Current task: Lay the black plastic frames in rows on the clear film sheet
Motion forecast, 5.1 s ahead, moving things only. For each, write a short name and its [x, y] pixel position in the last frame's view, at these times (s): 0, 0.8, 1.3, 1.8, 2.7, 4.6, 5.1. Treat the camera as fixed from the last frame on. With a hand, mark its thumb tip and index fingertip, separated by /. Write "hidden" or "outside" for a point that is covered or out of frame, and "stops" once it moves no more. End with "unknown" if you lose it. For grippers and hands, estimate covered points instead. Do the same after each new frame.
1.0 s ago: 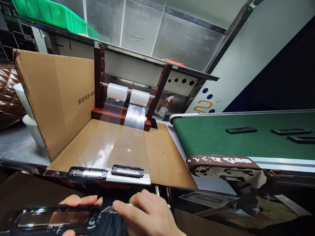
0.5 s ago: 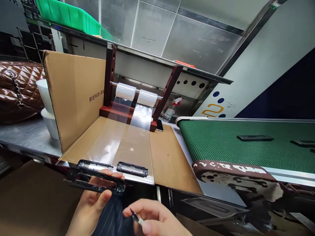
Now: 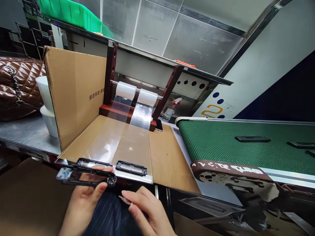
black plastic frame: [86, 177] [65, 189] [76, 188] [85, 187] [56, 188] hidden [49, 183]
white craft knife: [127, 201] [112, 204] [114, 207] [151, 186] [171, 152] stops
left hand: [107, 179]/[107, 173] [83, 190]/[85, 177] unknown
right hand: [132, 209]/[121, 194] [119, 208]/[111, 194] [121, 211]/[114, 195] [138, 187]/[132, 179] [107, 180]/[105, 173] [90, 186]/[87, 180] [90, 183]/[89, 178]

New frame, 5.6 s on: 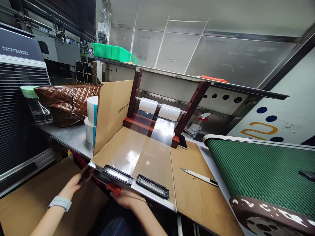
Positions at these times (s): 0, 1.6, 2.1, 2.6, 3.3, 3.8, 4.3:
black plastic frame: [86, 176] [146, 234] outside [168, 181] [157, 174] stops
right hand: [111, 194]/[109, 188] outside/[161, 232] outside [178, 196]/[176, 182] [162, 184]/[161, 172] [162, 184]/[160, 172] [177, 185]/[176, 173]

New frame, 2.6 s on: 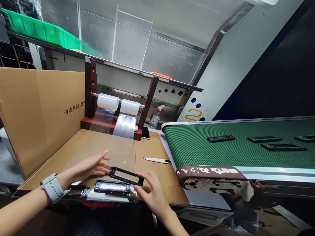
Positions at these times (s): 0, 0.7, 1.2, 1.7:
black plastic frame: [126, 176] [118, 172] stops
left hand: [108, 149]/[112, 159] [108, 153]/[110, 159] [106, 149]/[109, 152] [101, 210]/[112, 187]
right hand: [137, 186]/[135, 174] [124, 179]/[123, 168] [124, 179]/[123, 168] [138, 175]/[138, 164]

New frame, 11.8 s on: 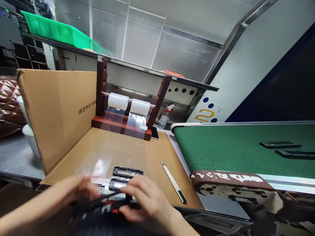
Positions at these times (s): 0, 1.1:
black plastic frame: [101, 205] [96, 173]
left hand: [87, 165]/[94, 167] [90, 154]/[87, 161]
right hand: [121, 206]/[122, 188] [105, 180]/[105, 170]

